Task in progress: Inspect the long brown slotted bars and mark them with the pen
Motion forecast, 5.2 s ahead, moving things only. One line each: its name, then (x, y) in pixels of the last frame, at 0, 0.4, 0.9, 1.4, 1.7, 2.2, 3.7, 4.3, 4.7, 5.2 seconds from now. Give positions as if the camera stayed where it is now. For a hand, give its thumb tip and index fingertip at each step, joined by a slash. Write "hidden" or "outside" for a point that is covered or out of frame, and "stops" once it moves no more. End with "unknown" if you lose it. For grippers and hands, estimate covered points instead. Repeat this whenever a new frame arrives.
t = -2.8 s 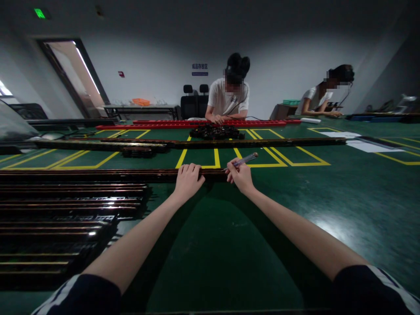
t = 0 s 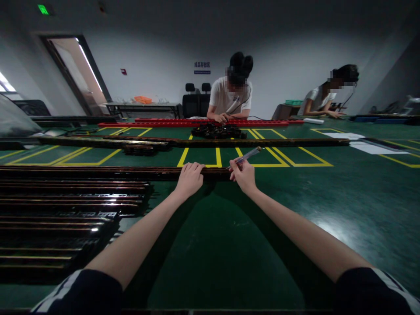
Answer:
bundle of long brown slotted bars: (110, 172) (109, 173) (107, 173) (107, 173) (108, 173) (109, 173) (108, 173) (106, 173) (108, 173) (125, 173)
grey marker pen: (246, 157) (246, 158) (244, 158) (246, 158) (246, 158) (250, 157) (263, 158) (234, 175) (223, 180) (234, 174)
right hand: (229, 160)/(231, 165) (230, 160)/(231, 165) (229, 160)/(230, 165) (230, 159)/(231, 165) (231, 158)/(232, 165) (235, 157)/(235, 164) (250, 155)/(248, 162) (222, 165)/(220, 170) (217, 177)/(218, 177) (236, 173)/(230, 172)

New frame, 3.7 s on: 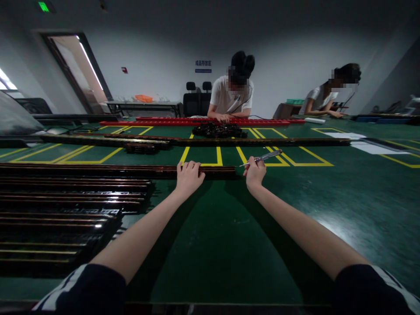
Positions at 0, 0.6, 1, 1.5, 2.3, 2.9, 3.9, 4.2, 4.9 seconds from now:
bundle of long brown slotted bars: (110, 171) (109, 171) (111, 171) (127, 171) (132, 171) (148, 171) (152, 171) (155, 171) (166, 171)
grey marker pen: (264, 157) (235, 174) (224, 178) (235, 173) (233, 174) (237, 173) (237, 173) (238, 173) (242, 174)
right hand: (251, 154)/(248, 161) (223, 164)/(221, 169) (218, 176)/(219, 176) (237, 172)/(231, 171) (227, 173)/(230, 170) (236, 176)/(236, 171) (240, 175)/(236, 171) (239, 176)/(237, 170) (244, 176)/(241, 172)

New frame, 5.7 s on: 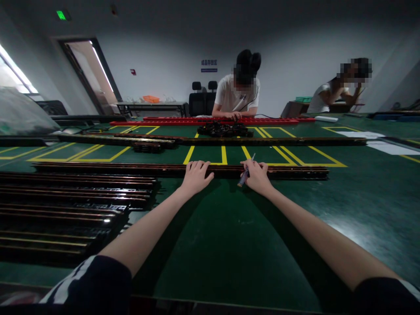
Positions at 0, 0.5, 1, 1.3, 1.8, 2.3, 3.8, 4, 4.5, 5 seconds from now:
bundle of long brown slotted bars: (179, 171) (191, 171) (198, 171) (208, 171) (209, 172) (219, 172) (230, 172) (230, 172) (239, 173) (239, 173)
grey marker pen: (245, 174) (252, 174) (251, 174) (256, 173) (253, 175) (257, 173) (256, 175) (254, 176) (260, 176) (254, 176)
right hand: (246, 176)/(244, 171) (253, 178)/(252, 172) (251, 177)/(250, 171) (257, 177)/(255, 172) (252, 176)/(250, 170) (258, 177)/(256, 171) (255, 176)/(253, 171) (256, 178)/(253, 173) (261, 176)/(256, 173) (253, 177)/(251, 172)

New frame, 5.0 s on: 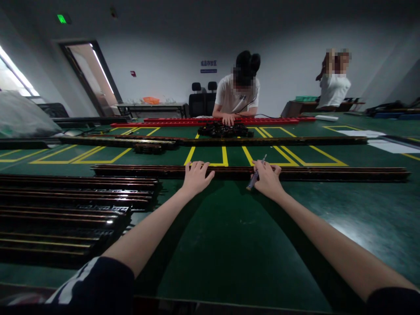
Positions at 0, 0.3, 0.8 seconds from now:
bundle of long brown slotted bars: (240, 173) (248, 173) (249, 173)

